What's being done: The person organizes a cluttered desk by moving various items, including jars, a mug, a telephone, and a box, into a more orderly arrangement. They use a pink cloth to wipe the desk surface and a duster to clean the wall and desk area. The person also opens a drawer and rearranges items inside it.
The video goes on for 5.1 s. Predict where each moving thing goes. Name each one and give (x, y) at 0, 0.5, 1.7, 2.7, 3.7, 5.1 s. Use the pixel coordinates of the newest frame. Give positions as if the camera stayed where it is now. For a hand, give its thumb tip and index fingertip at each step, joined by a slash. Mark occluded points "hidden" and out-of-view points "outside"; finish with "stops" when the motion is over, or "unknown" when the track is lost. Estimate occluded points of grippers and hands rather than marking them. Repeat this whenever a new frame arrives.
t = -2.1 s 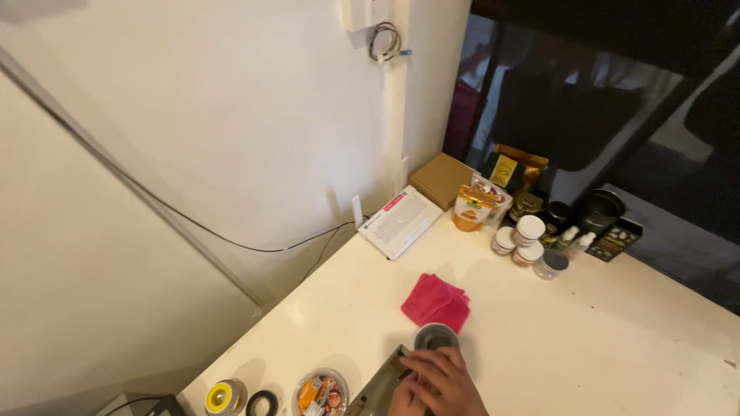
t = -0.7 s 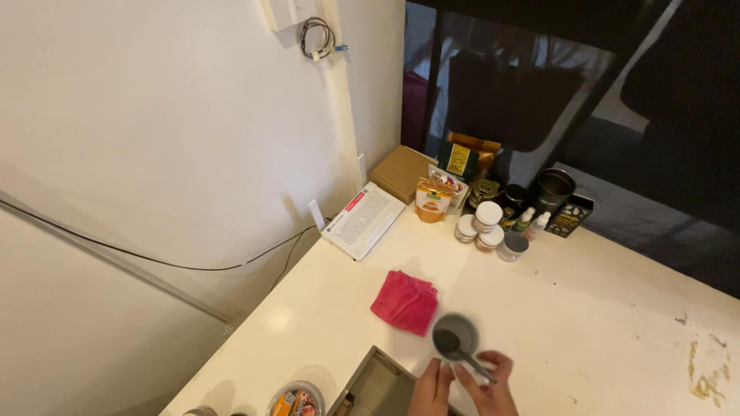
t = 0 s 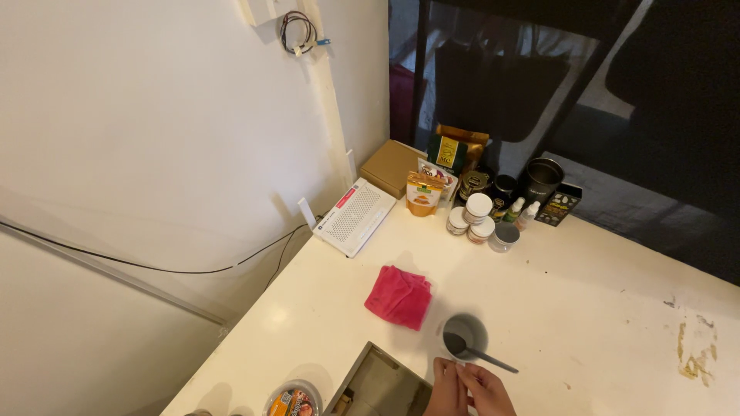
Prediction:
white mug with spoon: (464, 337) (486, 342) (505, 331) (501, 313) (497, 314) (520, 316)
left hand: (461, 378)/(462, 366) (475, 375)/(475, 365) (497, 358)/(500, 352) (495, 337)/(490, 334) (472, 333)/(473, 331) (458, 341)/(453, 321)
right hand: (463, 367)/(456, 367) (481, 366)/(472, 364) (496, 351)/(489, 353) (494, 332)/(485, 333) (491, 334)/(480, 333) (553, 302)/(546, 312)

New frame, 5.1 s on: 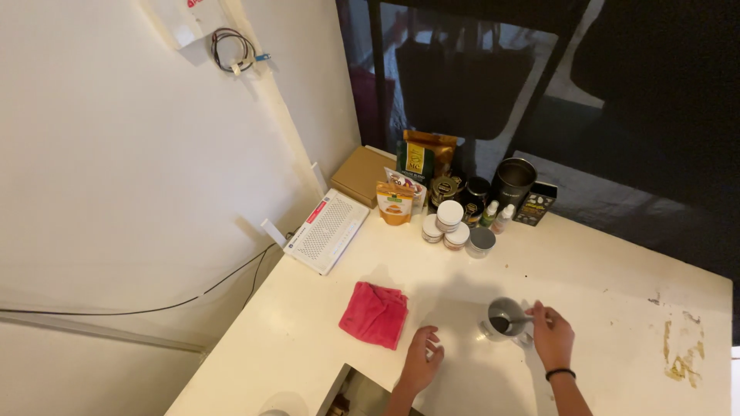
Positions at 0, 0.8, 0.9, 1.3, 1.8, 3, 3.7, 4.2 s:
white mug with spoon: (504, 320) (505, 318) (504, 318) (531, 269) (530, 232) (527, 224) stops
right hand: (537, 304)/(531, 314) (519, 326)/(520, 321) (520, 323)/(518, 320) (549, 274)/(544, 277) (546, 234)/(548, 241) (542, 224)/(541, 226) (533, 223)/(555, 209) (528, 214)/(540, 198)

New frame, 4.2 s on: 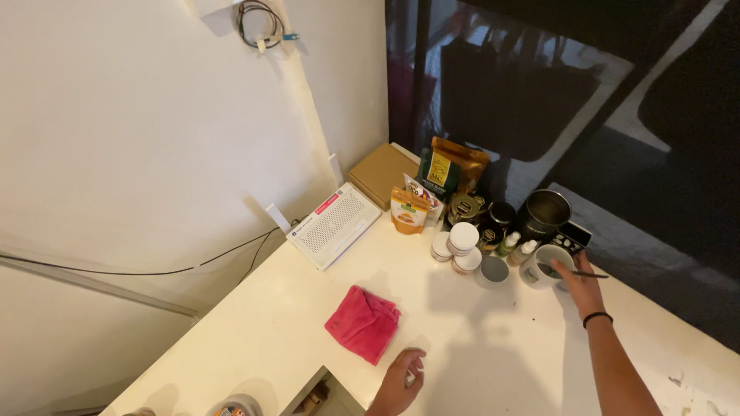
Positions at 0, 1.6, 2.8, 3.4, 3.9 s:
yellow tape roll: hidden outside outside (372, 367) (490, 378)
small tin can: hidden outside outside (367, 377) (489, 386)
left hand: (421, 376)/(425, 357) outside outside (380, 393)/(360, 353) (486, 408)/(487, 360)
right hand: (552, 260)/(570, 243) outside/(376, 389) outside/(357, 391) (413, 410)/(436, 385) (481, 404)/(511, 374)

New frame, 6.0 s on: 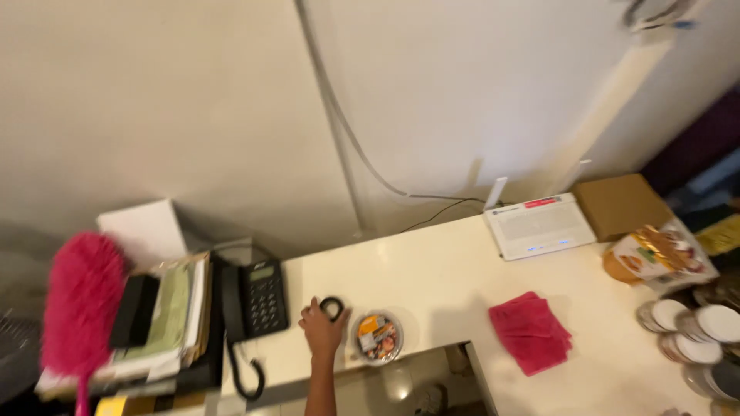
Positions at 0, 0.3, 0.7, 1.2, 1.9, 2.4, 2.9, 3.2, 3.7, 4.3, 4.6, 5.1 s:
yellow tape roll: hidden outside outside outside outside (612, 412) (608, 404) (606, 404) outside outside stops
black tape roll: (331, 309) (331, 297) (458, 292) (662, 389) (628, 414) (618, 407) (604, 402) (603, 403) outside outside outside outside
round clear container of batteries: (377, 336) (377, 336) (377, 336) (377, 336) (377, 336) (377, 336) (380, 326) (376, 324) (498, 350) outside stops
left hand: (346, 312)/(313, 300) (349, 302)/(324, 290) (459, 308)/(440, 276) (639, 411)/(639, 360) outside/(619, 382) (537, 398)/(526, 336) (415, 339)/(361, 312) (404, 337)/(355, 310) (518, 389)/(496, 317) outside outside outside

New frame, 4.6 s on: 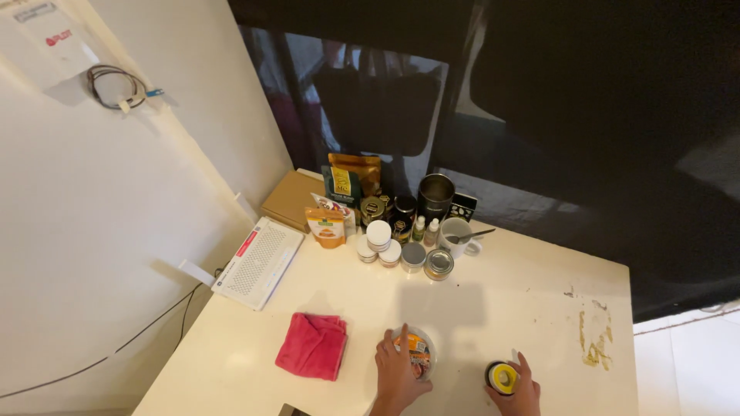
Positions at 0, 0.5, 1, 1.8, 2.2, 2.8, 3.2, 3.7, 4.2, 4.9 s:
yellow tape roll: (503, 377) (504, 379) (504, 379) (488, 363) (488, 362) (498, 375) (504, 380) (511, 376) (512, 375) (515, 373)
small tin can: (438, 265) (438, 265) (438, 265) (438, 265) (438, 265) (438, 265) (441, 263) (459, 288) (461, 305) (448, 271)
black tape roll: (497, 376) (497, 378) (497, 377) (482, 362) (483, 360) (491, 372) (497, 378) (504, 373) stops
round clear container of batteries: (412, 352) (412, 355) (413, 354) (413, 350) (427, 334) (452, 314) (459, 312) (459, 312) (459, 312) (445, 279)
left hand: (428, 387)/(401, 325) (427, 388)/(400, 327) (431, 386)/(401, 326) (431, 383)/(403, 322) (436, 335)/(401, 303) (437, 324)/(425, 310) (450, 276)/(432, 242) (462, 307)/(451, 267) (469, 346)/(438, 282) (459, 298)/(418, 264)
right hand: (485, 387)/(522, 354) (485, 385)/(521, 353) (487, 387)/(521, 358) (474, 376)/(494, 349) (475, 373)/(496, 347) (483, 384)/(508, 360) (487, 388)/(513, 365) (495, 385)/(520, 362) stops

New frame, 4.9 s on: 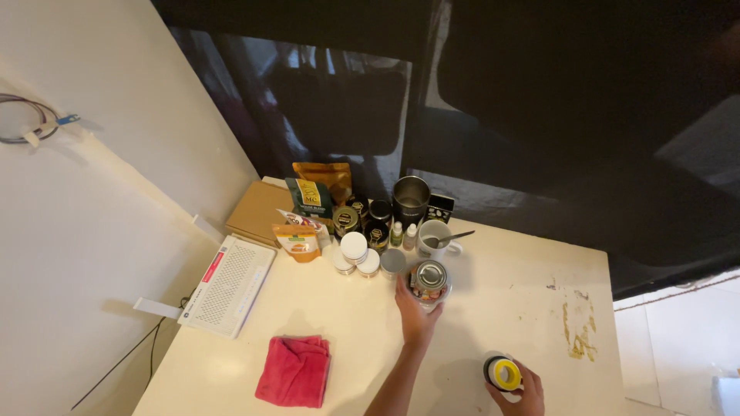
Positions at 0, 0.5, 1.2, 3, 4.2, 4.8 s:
yellow tape roll: (505, 373) (451, 277) (430, 267) hidden hidden hidden
black tape roll: (498, 371) (448, 280) (428, 271) hidden hidden hidden
pink cloth: (294, 371) (294, 371) (294, 371) outside hidden outside
left hand: (443, 305)/(399, 274) (429, 336)/(378, 301) (343, 380)/(293, 362) outside outside outside
right hand: (488, 385)/(512, 357) (440, 297)/(456, 267) (422, 286)/(438, 250) unknown

